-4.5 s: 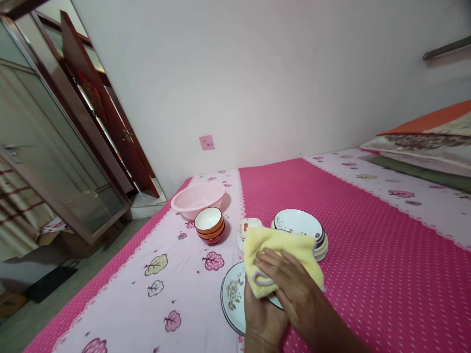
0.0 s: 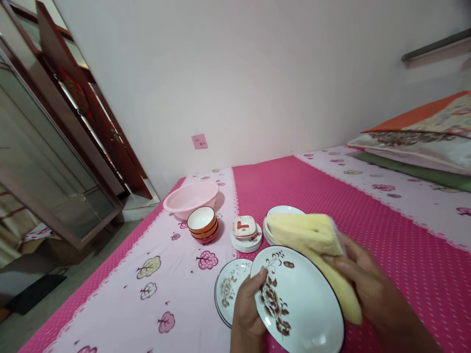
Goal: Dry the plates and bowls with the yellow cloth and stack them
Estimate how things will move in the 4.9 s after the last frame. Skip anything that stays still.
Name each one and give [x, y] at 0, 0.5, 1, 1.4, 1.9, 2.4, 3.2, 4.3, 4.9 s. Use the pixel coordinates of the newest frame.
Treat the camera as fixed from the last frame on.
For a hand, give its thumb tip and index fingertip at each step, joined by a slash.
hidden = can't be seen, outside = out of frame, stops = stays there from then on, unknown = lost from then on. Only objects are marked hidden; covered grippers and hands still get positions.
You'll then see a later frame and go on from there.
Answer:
yellow cloth: [315, 245] [313, 262] [304, 276] [321, 295] [314, 290] [290, 275] [295, 282] [290, 285] [272, 293]
white black-rimmed plate with brown flowers: [297, 299] [294, 303] [289, 301] [295, 310] [289, 309] [259, 270] [266, 284] [263, 288] [248, 264]
left hand: [266, 267]/[276, 268] [265, 268]/[265, 261] [268, 269]/[270, 268] [277, 278]/[279, 276] [270, 273]/[274, 273] [241, 255]/[243, 255] [243, 255]/[245, 251] [240, 255]/[244, 257] [221, 258]/[222, 254]
right hand: [323, 250]/[314, 231] [321, 245]/[313, 249] [306, 272]/[292, 246] [302, 276]/[288, 254] [288, 278]/[278, 252] [279, 249]/[277, 236] [277, 264]/[275, 250] [274, 270]/[269, 263] [259, 268]/[260, 256]

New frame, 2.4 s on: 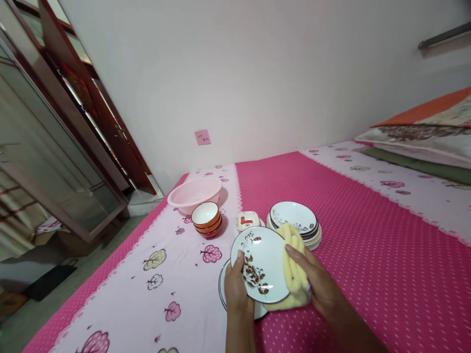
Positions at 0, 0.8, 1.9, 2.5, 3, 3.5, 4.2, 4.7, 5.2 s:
yellow cloth: [294, 269] [299, 276] [295, 278] [275, 286] [282, 280] [285, 276] [260, 266] [260, 258] [272, 257]
white black-rimmed plate with brown flowers: [263, 264] [270, 277] [267, 281] [252, 257] [254, 262] [263, 249] [243, 255] [250, 255] [270, 268]
left hand: [245, 249]/[247, 249] [247, 248]/[249, 245] [244, 249]/[248, 251] [225, 251]/[226, 248] [230, 248]/[231, 244] [238, 247]/[236, 242] [233, 253]/[242, 244] [220, 251]/[245, 237] [247, 255]/[257, 240]
right hand: [283, 244]/[281, 230] [282, 258]/[279, 245] [279, 263]/[273, 257] [263, 261]/[264, 250] [269, 261]/[268, 246] [274, 256]/[274, 246] [270, 284]/[249, 253] [262, 286]/[243, 263] [267, 281]/[244, 255]

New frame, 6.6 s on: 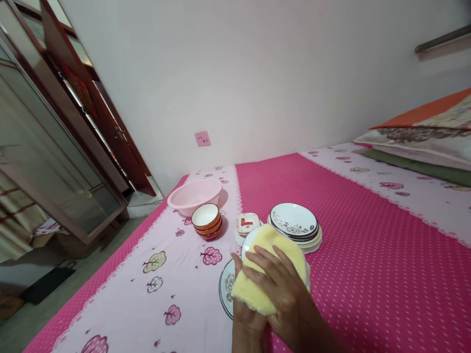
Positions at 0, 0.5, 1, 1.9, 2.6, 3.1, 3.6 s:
yellow cloth: [269, 267] [289, 256] [265, 261] [299, 277] [324, 250] [301, 293] [300, 287]
white black-rimmed plate with brown flowers: [259, 263] [281, 272] [247, 258] [273, 242] [268, 280] [288, 308] [273, 291]
right hand: [267, 287]/[243, 269] [287, 257]/[280, 232] [265, 283]/[253, 251] [288, 252]/[289, 240] [323, 240]/[322, 226] [289, 264]/[276, 247] [281, 265]/[276, 247]

